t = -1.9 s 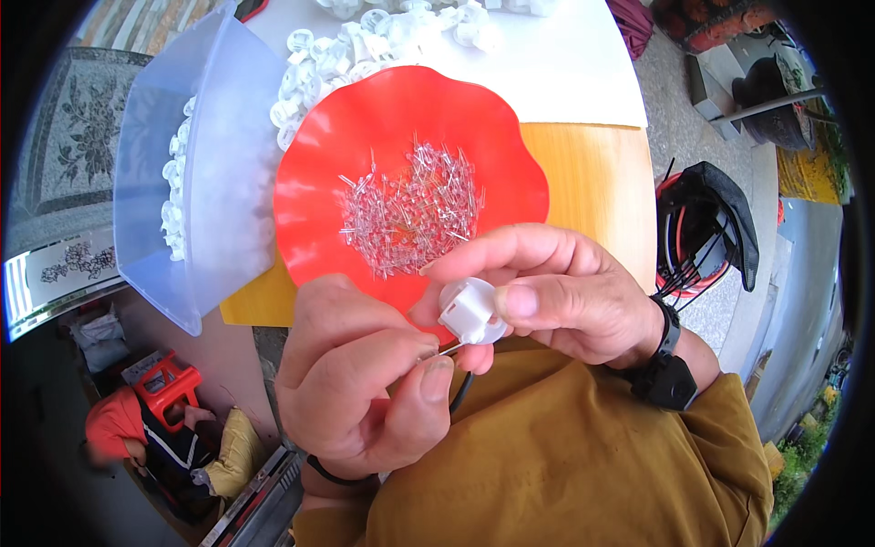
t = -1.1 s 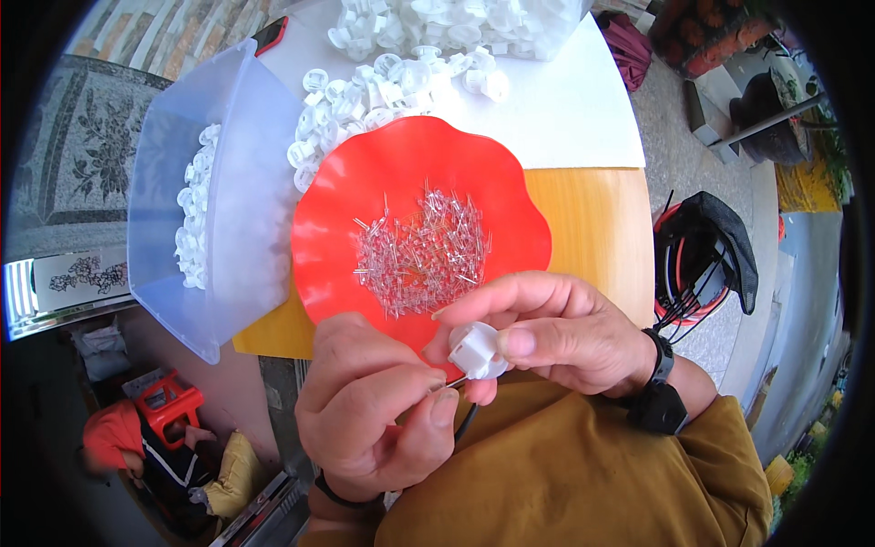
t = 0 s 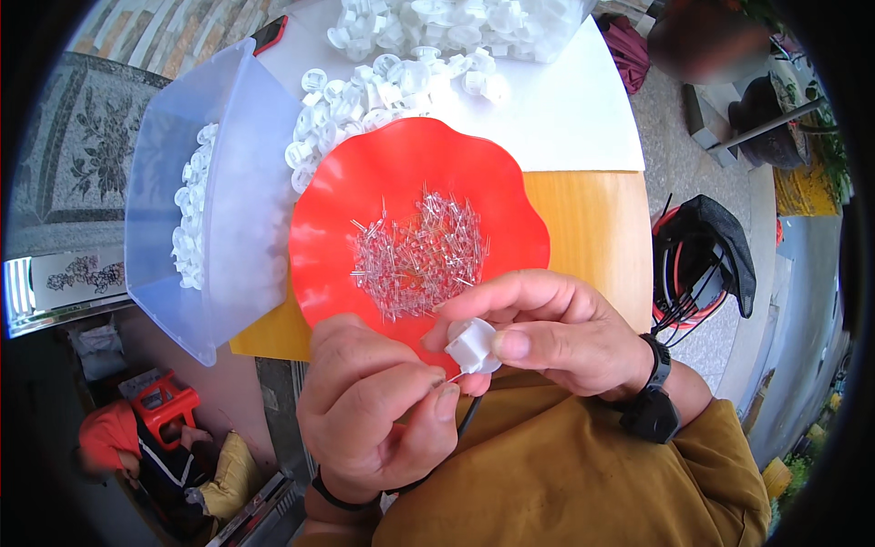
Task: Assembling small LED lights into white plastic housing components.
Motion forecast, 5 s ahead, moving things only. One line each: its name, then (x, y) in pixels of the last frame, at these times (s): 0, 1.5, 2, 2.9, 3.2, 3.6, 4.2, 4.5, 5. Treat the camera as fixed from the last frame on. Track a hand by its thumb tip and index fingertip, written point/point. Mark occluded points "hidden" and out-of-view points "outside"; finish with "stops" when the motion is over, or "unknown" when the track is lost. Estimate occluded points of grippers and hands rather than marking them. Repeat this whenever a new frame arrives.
white plastic housing: (473, 346) (460, 346) (465, 345) (463, 354) (461, 350) (460, 350) (456, 346) stops
small clear LED with wire legs: (446, 382) (435, 367) (437, 362) (438, 356) (440, 352) (441, 353) (435, 346) stops
left hand: (445, 381)/(433, 375) (433, 370)/(423, 356) (432, 369)/(428, 354) (505, 378)/(425, 343) (505, 373)/(428, 347) (500, 374)/(433, 340) (493, 372)/(417, 338) (498, 375)/(414, 357) (492, 371)/(425, 344)
right hand: (503, 339)/(447, 303) (486, 336)/(444, 319) (486, 332)/(448, 330) (500, 328)/(468, 340) (491, 324)/(463, 339) (491, 329)/(463, 337) (486, 330)/(460, 332) (487, 335)/(462, 339) (490, 327)/(461, 339)

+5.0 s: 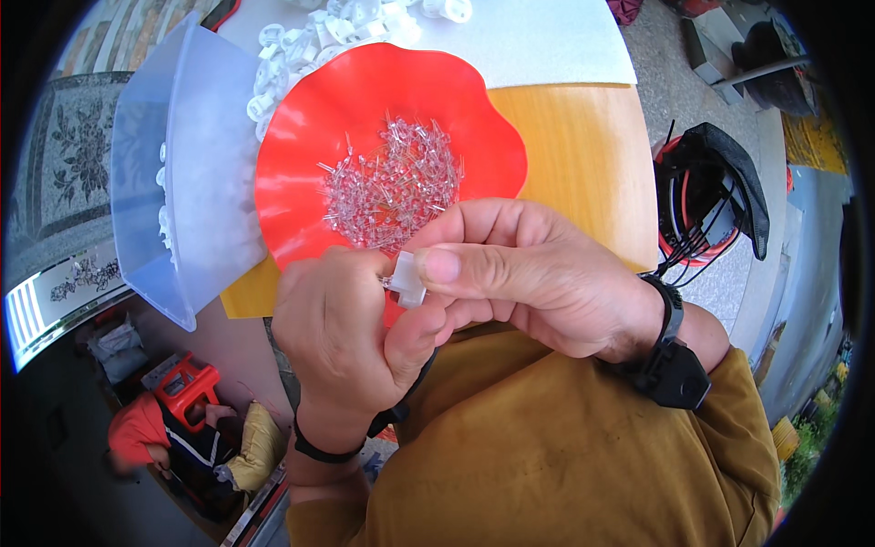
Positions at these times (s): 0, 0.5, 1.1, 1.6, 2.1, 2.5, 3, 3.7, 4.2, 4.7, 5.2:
white plastic housing: (407, 279) (394, 287) (328, 271) hidden hidden hidden hidden hidden hidden hidden hidden
small clear LED with wire legs: (386, 282) (372, 286) (306, 242) hidden hidden hidden hidden hidden hidden hidden hidden
white plastic housing: (458, 10) (458, 10) (458, 10) (458, 10) outside (474, 40) (487, 214) (441, 229) (474, 235) (471, 217) (466, 197)
small clear LED with wire legs: hidden hidden hidden hidden hidden hidden (382, 237) (395, 273) (408, 265) (407, 248) (405, 241)
left hand: (456, 307)/(387, 280) (451, 331)/(378, 276) (312, 293)/(296, 282) (249, 243)/(236, 214) (399, 233)/(386, 228) (394, 239)/(381, 237) (386, 251)/(378, 239) (405, 284)/(390, 274) (414, 274)/(400, 267) (430, 266)/(411, 258) (406, 258)/(393, 194)
right hand: (437, 250)/(418, 269) (419, 254)/(407, 270) (367, 232)/(365, 263) (471, 2)/outside (459, 19)/outside (549, 61)/(507, 63) (529, 204)/(470, 176) (473, 193)/(415, 203) (421, 264)/(414, 257) (423, 253)/(418, 244) (416, 219)/(410, 231)

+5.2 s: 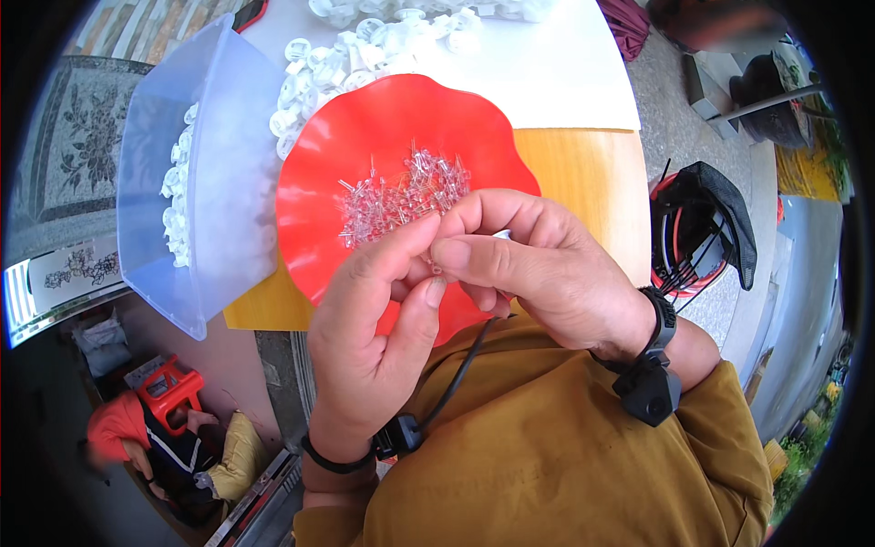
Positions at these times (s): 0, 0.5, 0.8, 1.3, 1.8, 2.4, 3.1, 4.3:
white plastic housing: (502, 237) (481, 244) (480, 252) (471, 267) (474, 278) (478, 284) (483, 291) (481, 295)
small clear LED with wire legs: (436, 269) (404, 277) (404, 288) (407, 286) (419, 308) (429, 323) (446, 335) (464, 333)
left hand: (433, 284)/(428, 226) (407, 291)/(404, 251) (402, 294)/(400, 256) (406, 298)/(406, 265) (424, 319)/(411, 295) (437, 326)/(424, 305) (456, 338)/(441, 315) (457, 336)/(453, 324)
right hand: (452, 251)/(442, 261) (508, 213)/(453, 225) (504, 241)/(452, 223) (497, 264)/(442, 218) (502, 273)/(449, 239) (516, 252)/(446, 241) (517, 259)/(451, 258) (516, 289)/(469, 259)

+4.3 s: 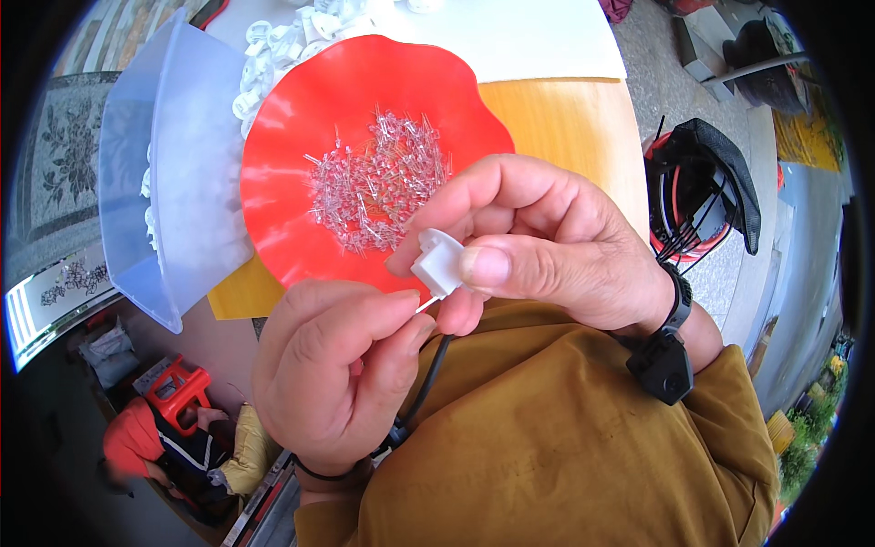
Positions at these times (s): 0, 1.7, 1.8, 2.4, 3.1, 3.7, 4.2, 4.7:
white plastic housing: (440, 263) (462, 272) (462, 273) (468, 265) (463, 249) (440, 246) (457, 232) (466, 256)
small clear LED with wire legs: (422, 308) (446, 314) (446, 314) (446, 318) (456, 282) (432, 291) (449, 269) (498, 275)
left hand: (419, 311)/(405, 297) (431, 325)/(420, 304) (432, 325)/(421, 305) (453, 320)/(427, 288) (436, 298)/(431, 279) (415, 305)/(404, 295) (405, 285)/(385, 249) (460, 289)/(422, 264)
right hand: (476, 252)/(422, 221) (487, 246)/(426, 245) (487, 241)/(425, 246) (489, 230)/(434, 243) (483, 235)/(439, 238) (462, 246)/(429, 243) (464, 184)/(424, 217) (473, 159)/(477, 245)

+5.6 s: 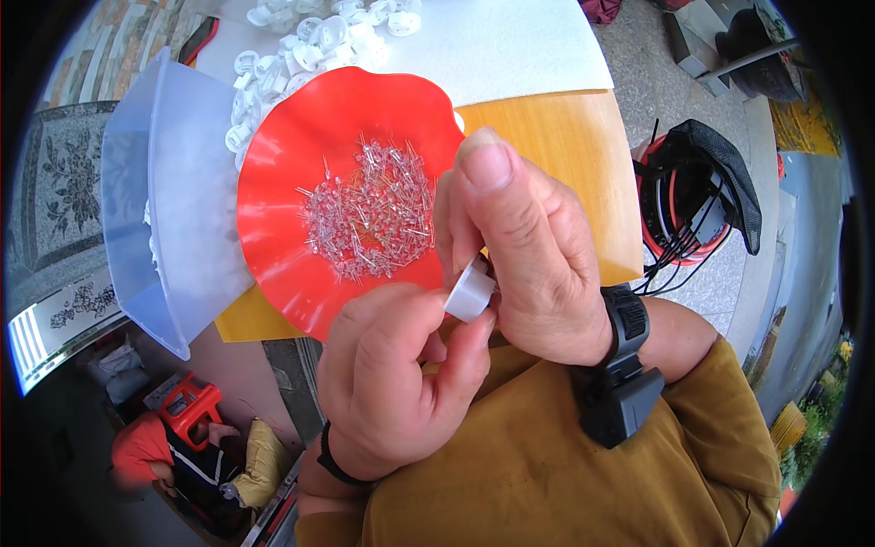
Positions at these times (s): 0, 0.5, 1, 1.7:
left hand: (474, 313)/(446, 297) (452, 308)/(420, 291) (154, 326)/(134, 322) (375, 266)/(365, 265)
right hand: (504, 134)/(472, 257) (481, 127)/(443, 250) (535, 116)/(516, 161) (448, 45)/(454, 33)

